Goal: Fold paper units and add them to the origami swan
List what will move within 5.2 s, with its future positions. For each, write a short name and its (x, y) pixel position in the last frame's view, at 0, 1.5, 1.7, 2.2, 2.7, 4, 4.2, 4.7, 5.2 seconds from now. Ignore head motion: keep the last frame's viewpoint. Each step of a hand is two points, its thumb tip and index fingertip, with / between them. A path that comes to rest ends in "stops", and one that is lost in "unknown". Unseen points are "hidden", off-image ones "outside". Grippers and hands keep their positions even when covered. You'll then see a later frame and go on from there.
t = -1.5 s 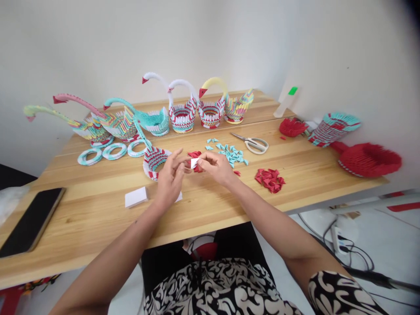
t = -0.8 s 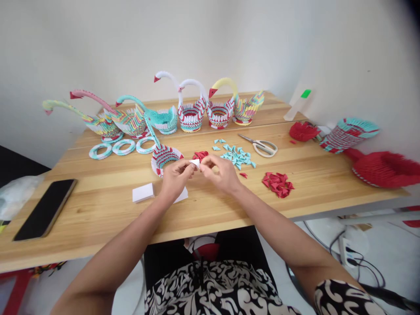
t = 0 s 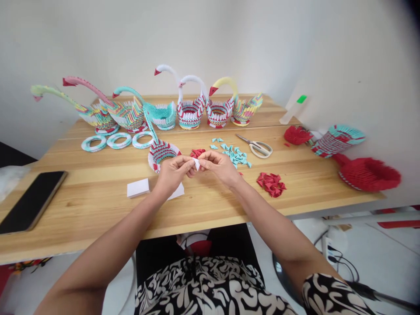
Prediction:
left hand: (195, 162)/(195, 166) (194, 159)/(194, 166) (196, 161)/(196, 165) (198, 161)/(196, 166) (196, 161)/(195, 167) (202, 167)/(201, 173) (202, 169)/(199, 173) (200, 166)/(200, 170) (196, 162)/(195, 168)

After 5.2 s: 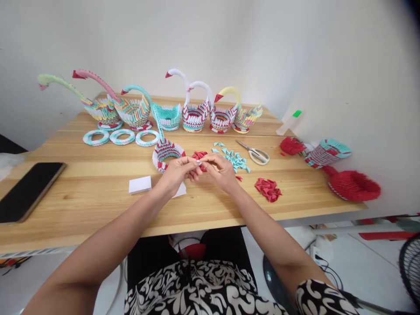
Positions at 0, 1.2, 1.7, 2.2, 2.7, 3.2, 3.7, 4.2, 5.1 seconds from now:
small folded white paper unit: (199, 163) (205, 164) (204, 166) (205, 163) (205, 162) (205, 163) (204, 163) (208, 162) (205, 164)
right hand: (204, 163)/(200, 163) (207, 162)/(206, 166) (206, 164)/(205, 167) (207, 163)/(207, 164) (207, 160)/(206, 163) (206, 162)/(204, 165) (205, 162)/(204, 165) (210, 162)/(210, 166) (207, 164)/(207, 168)

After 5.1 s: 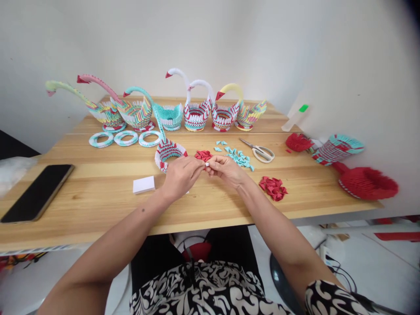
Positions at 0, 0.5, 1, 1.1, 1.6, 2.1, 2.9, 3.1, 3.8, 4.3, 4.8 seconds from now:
small folded white paper unit: (207, 164) (205, 160) (206, 150) (207, 147) (208, 134) (189, 139) (185, 147) hidden hidden hidden hidden
red, white and turquoise origami swan body: (170, 154) (170, 154) (175, 155) (177, 149) (176, 139) (175, 143) (174, 144) (172, 141) (164, 141) (172, 140) (176, 154)
turquoise swan neck with red beak: (157, 113) (157, 113) (166, 109) (183, 100) (190, 81) (202, 87) (204, 91) (195, 84) (191, 80) (176, 74) (178, 112)
left hand: (205, 166)/(205, 168) (153, 160)/(149, 146) (170, 167)/(167, 147) (172, 157)/(168, 140) (171, 146)/(157, 122) (176, 153)/(162, 126) (178, 155)/(163, 126) (174, 151)/(157, 125) (166, 148)/(151, 124) (153, 144)/(165, 128) (163, 162)/(165, 144)
right hand: (209, 163)/(209, 167) (208, 158)/(207, 161) (192, 156)/(191, 157) (197, 152)/(196, 154) (209, 133)/(208, 137) (192, 136)/(191, 141) (188, 143)/(188, 149) (187, 129)/(184, 133) (168, 140)/(172, 139) (180, 159)/(188, 125) (178, 168)/(183, 142)

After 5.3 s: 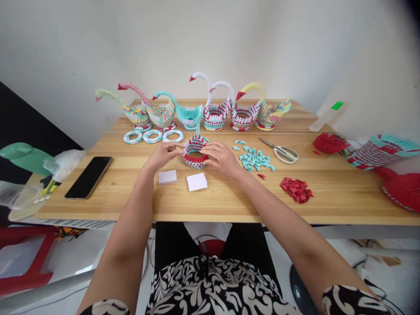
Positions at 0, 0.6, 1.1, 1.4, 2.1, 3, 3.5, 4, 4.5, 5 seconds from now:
turquoise swan neck with red beak: (199, 118) (216, 152) (213, 153) (218, 140) (212, 118) hidden hidden hidden hidden (152, 155)
left hand: (185, 152)/(185, 150) (178, 141)/(178, 144) (180, 137)/(181, 139) (190, 133)/(190, 130) (205, 118)/(202, 127) (179, 139)/(172, 145) (171, 141)/(168, 141) (168, 143)/(163, 145) (163, 150)/(159, 154) (181, 128)/(183, 133)
right hand: (202, 162)/(199, 153) (223, 143)/(216, 139) (219, 148)/(212, 150) (227, 140)/(224, 139) (219, 119)/(217, 118) (228, 149)/(219, 144) outside unknown

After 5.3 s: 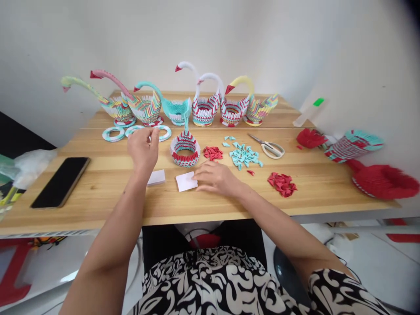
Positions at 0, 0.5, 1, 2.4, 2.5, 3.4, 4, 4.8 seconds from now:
white paper slip: (186, 181) (186, 181) (185, 181) (184, 182) (184, 182) (202, 154) (196, 167) (204, 179)
left hand: (157, 130)/(158, 137) (158, 133)/(160, 141) (160, 133)/(162, 141) (154, 141)/(160, 148) (166, 161)/(170, 166) (163, 151)/(172, 145) (191, 169)/(190, 163) (208, 187)/(204, 176)
right hand: (196, 188)/(194, 180) (193, 186)/(190, 186) (191, 185)/(193, 187) (192, 185)/(192, 187) (194, 184)/(192, 186) (203, 152)/(205, 153) (198, 166)/(197, 159) (213, 180)/(215, 180)

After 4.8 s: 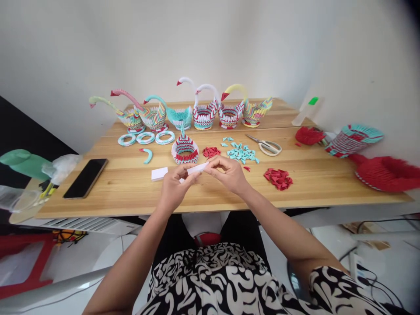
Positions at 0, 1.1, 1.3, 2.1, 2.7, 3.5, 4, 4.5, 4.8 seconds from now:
white paper slip: (198, 169) (191, 163) (190, 155) (187, 152) (190, 156) (189, 156) (182, 152) (188, 159) (190, 157)
left hand: (200, 175)/(198, 167) (196, 163)/(195, 163) (197, 157)/(196, 160) (188, 153)/(188, 160) (193, 156)/(192, 163) (190, 155)/(190, 162) (183, 153)/(183, 162) (186, 155)/(184, 165) (189, 157)/(191, 162)
right hand: (205, 169)/(207, 170) (199, 160)/(198, 160) (198, 154)/(199, 157) (218, 222)/(219, 219) (194, 155)/(196, 159) (194, 153)/(195, 157) (201, 147)/(203, 153) (199, 160)/(194, 167) (196, 160)/(195, 162)

